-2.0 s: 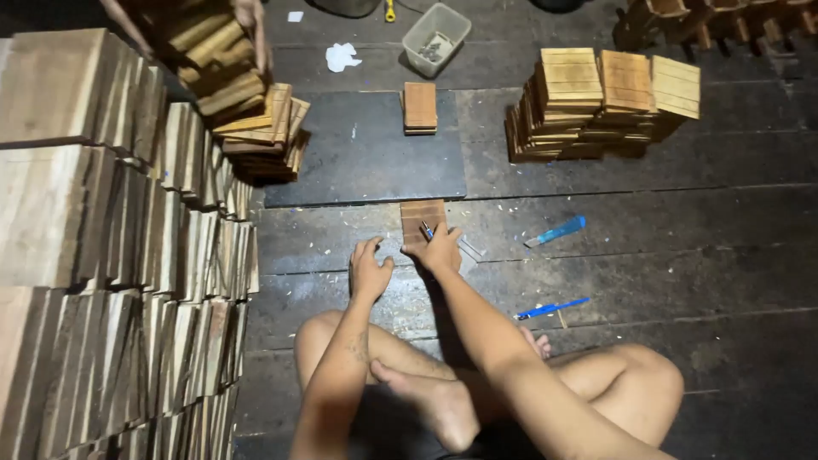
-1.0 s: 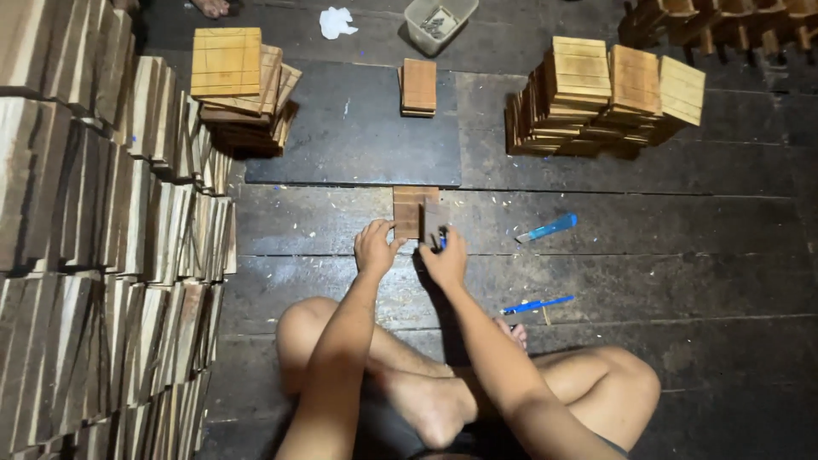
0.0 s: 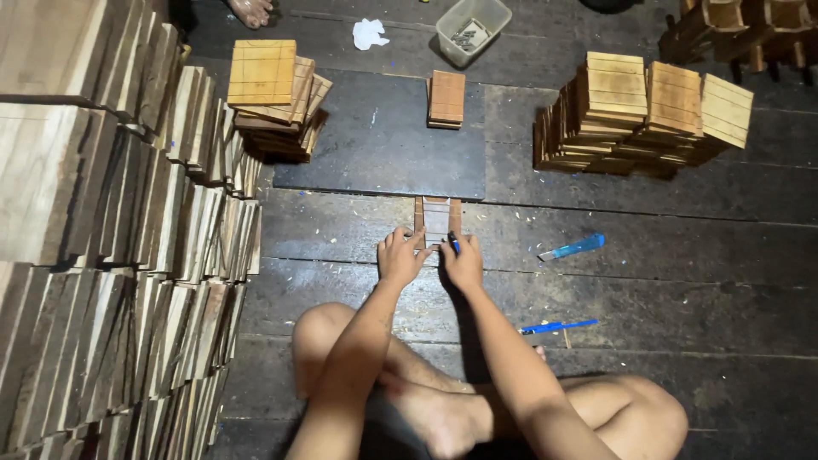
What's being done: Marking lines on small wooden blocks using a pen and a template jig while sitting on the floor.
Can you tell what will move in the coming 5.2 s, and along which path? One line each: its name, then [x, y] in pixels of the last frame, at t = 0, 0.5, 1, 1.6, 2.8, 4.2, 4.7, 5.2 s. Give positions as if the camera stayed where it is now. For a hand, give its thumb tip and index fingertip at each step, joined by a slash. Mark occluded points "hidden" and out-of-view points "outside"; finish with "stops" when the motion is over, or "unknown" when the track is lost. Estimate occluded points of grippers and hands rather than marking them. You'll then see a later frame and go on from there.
blue and black pen: [455, 243] [484, 239] [464, 217] [466, 221] [479, 228] [456, 260] [451, 267] [453, 260]
right hand: [444, 243]/[450, 234] [474, 231]/[478, 228] [454, 213]/[458, 210] [455, 209]/[456, 207] [462, 219]/[465, 223] [442, 252]/[447, 258] [438, 260]/[445, 264] [439, 252]/[446, 259]

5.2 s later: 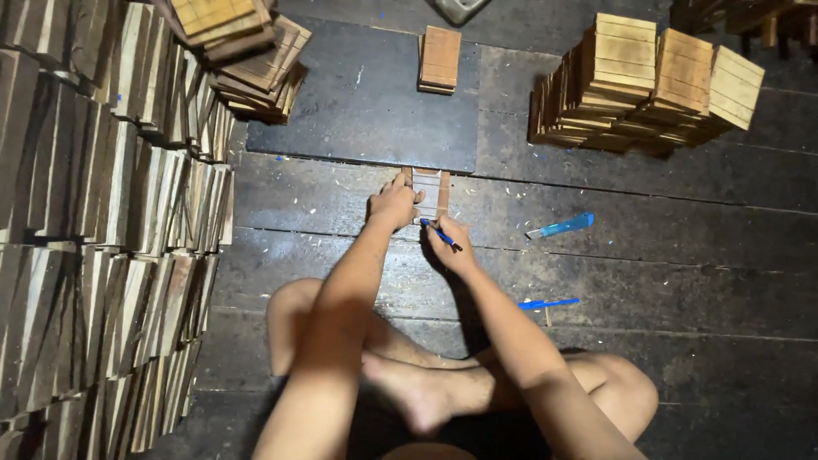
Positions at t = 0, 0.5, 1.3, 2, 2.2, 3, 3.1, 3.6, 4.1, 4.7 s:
blue and black pen: [442, 235] [435, 240] [459, 182] [404, 173] [405, 173] [404, 173] [405, 168] [448, 157] [443, 167] [448, 147]
left hand: [416, 213]/[420, 204] [416, 213]/[417, 204] [439, 215]/[425, 200] [426, 212]/[418, 203] [428, 210]/[420, 200] [443, 219]/[436, 210] [442, 220]/[433, 212] [443, 213]/[447, 213] [437, 214]/[434, 209] [439, 212]/[437, 208]
right hand: [428, 226]/[436, 234] [423, 230]/[429, 234] [446, 182]/[452, 180] [399, 196]/[407, 186] [400, 196]/[406, 188] [399, 193]/[404, 183] [400, 186]/[405, 180] [433, 159]/[439, 156] [427, 168]/[432, 167] [439, 161]/[443, 158]

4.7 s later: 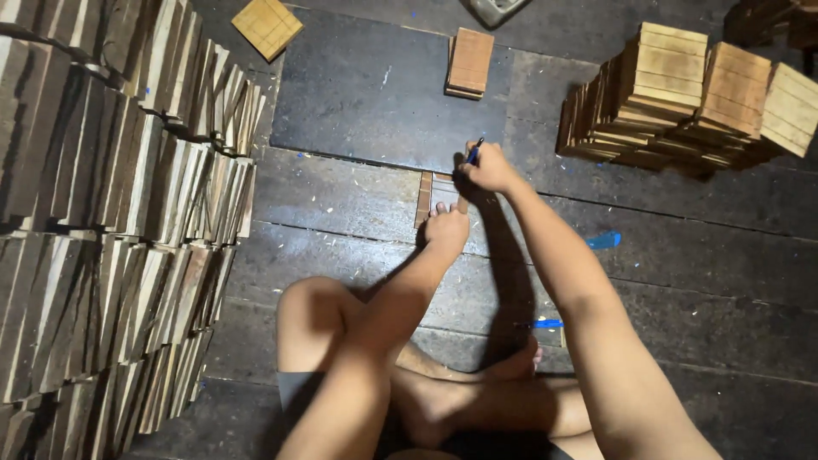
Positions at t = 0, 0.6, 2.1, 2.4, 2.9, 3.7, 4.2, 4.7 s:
blue and black pen: [474, 153] [473, 158] [465, 161] [468, 146] [461, 156] [482, 63] [452, 54] [504, 223]
clear plastic template: [444, 197] [443, 194] [442, 191] [443, 194] [443, 193] hidden hidden [461, 266]
small stack of reddish wooden blocks: [469, 63] [469, 63] [469, 63] [469, 63] [469, 63] [470, 53] [441, 39] [438, 57]
left hand: [459, 218]/[458, 213] [456, 221]/[458, 216] [458, 219]/[459, 218] [463, 217]/[461, 214] [458, 216]/[458, 211] [454, 242]/[441, 207] [462, 241]/[430, 187] [450, 214]/[433, 200]
right hand: [464, 166]/[468, 164] [461, 168]/[465, 168] [447, 161]/[456, 165] [453, 161]/[461, 160] [452, 167]/[455, 164] [438, 80]/[501, 54] [417, 85]/[463, 50] [472, 242]/[506, 227]

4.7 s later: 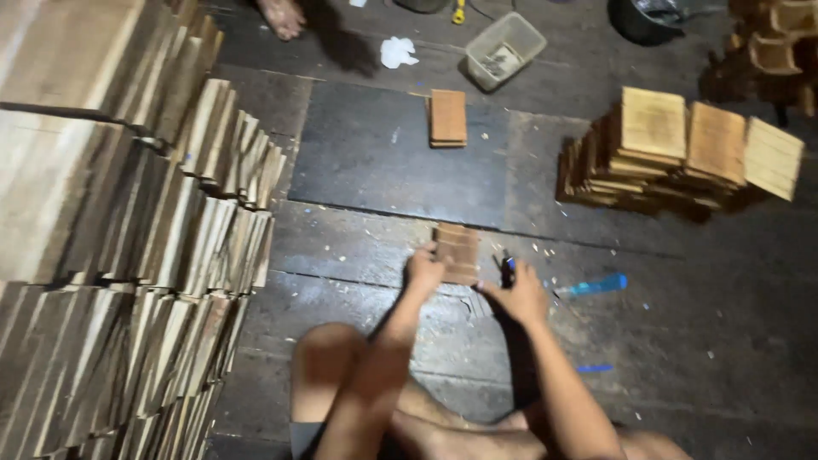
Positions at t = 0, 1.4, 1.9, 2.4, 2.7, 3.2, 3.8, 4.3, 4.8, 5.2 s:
blue and black pen: [509, 267] [589, 326] [601, 327] [603, 331] [600, 343] [591, 338] [555, 327] [539, 339] [495, 321] [497, 295]
clear plastic template: [452, 307] [452, 307] [452, 307] [452, 307] [452, 307] [452, 307] [452, 307] [452, 307] [480, 315] [486, 275]
brown wooden block: [456, 253] [417, 191] [417, 191] [417, 191] [417, 191] [417, 191] hidden hidden hidden hidden
yellow wooden block: [653, 124] hidden hidden hidden [653, 127] [525, 151] [440, 187] [420, 185] [431, 199] [431, 199]
orange wooden block: hidden hidden hidden hidden hidden [504, 184] [437, 212] [427, 204] [419, 183] [419, 183]
right hand: [479, 285]/[511, 271] [564, 335]/[582, 321] [574, 324]/[595, 318] [577, 324]/[594, 324] [577, 338]/[583, 331] [569, 336]/[574, 337] [532, 334]/[546, 323] [515, 348]/[531, 335] [491, 347]/[497, 309] [493, 333]/[503, 291]

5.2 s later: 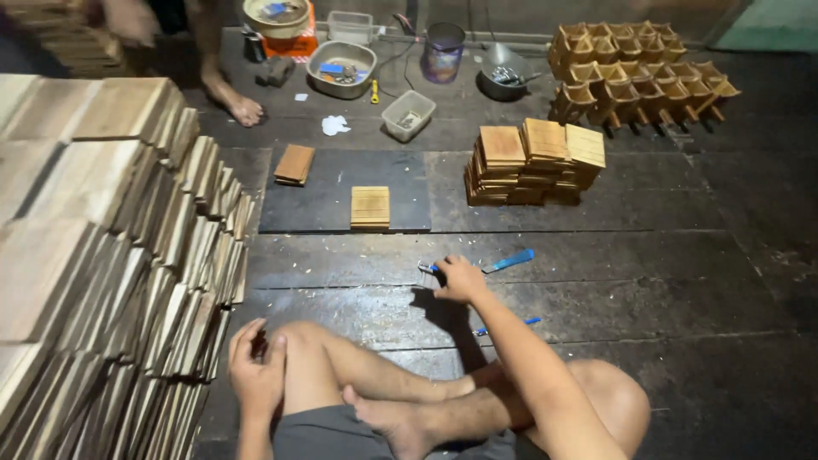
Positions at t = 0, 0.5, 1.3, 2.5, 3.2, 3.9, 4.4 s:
blue and black pen: [432, 268] [468, 233] [463, 214] [442, 272] [449, 265] [419, 260] [403, 258]
clear plastic template: [432, 277] [459, 243] [460, 223] [434, 270] [440, 271] [416, 264] [402, 260]
yellow wooden block: [371, 204] [371, 204] [371, 204] [368, 179] [396, 243] [404, 248] [402, 249]
left hand: [280, 341]/[268, 323] [347, 312]/[341, 291] [325, 283]/[318, 264] [392, 197]/[367, 183] [405, 275]/[395, 254] [395, 275]/[390, 256] [395, 278]/[391, 252]
right hand: [435, 297]/[437, 266] [471, 258]/[466, 222] [457, 239]/[451, 196] [431, 276]/[433, 267] [436, 273]/[446, 252] [413, 269]/[422, 251] [396, 272]/[406, 253]

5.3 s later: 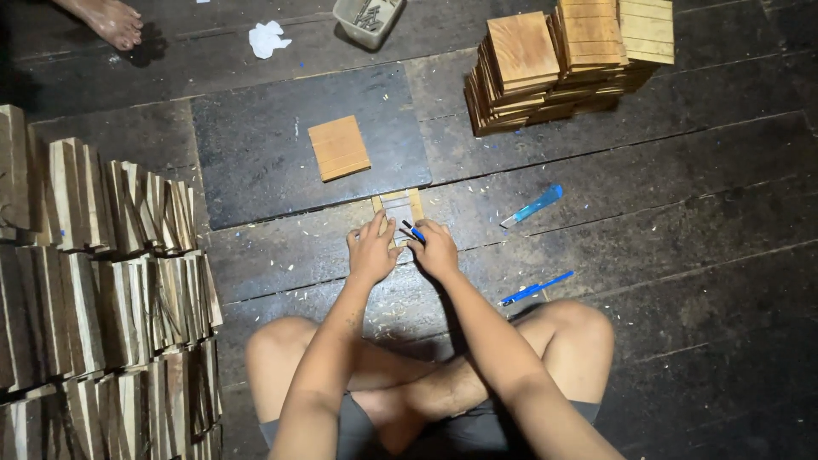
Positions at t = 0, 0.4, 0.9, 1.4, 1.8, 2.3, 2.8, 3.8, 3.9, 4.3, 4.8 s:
blue and black pen: [414, 233] [415, 233] [462, 210] [428, 203] [438, 245] [430, 207] [437, 234] [429, 208] [436, 229] [446, 188] [389, 215]
left hand: [401, 250]/[394, 222] [405, 247]/[394, 220] [404, 237]/[395, 217] [403, 237]/[395, 217] [404, 237]/[395, 218] [404, 235]/[395, 217] [404, 236]/[395, 218] [402, 235]/[394, 220] [402, 236]/[394, 220] [425, 231]/[421, 221] [428, 239]/[424, 231]
right hand: [409, 242]/[414, 233] [409, 241]/[415, 235] [445, 200]/[441, 210] [416, 199]/[420, 197] [426, 239]/[432, 239] [419, 204]/[424, 206] [427, 233]/[433, 234] [418, 206]/[424, 206] [425, 228]/[430, 227] [426, 193]/[440, 188] [381, 233]/[388, 219]

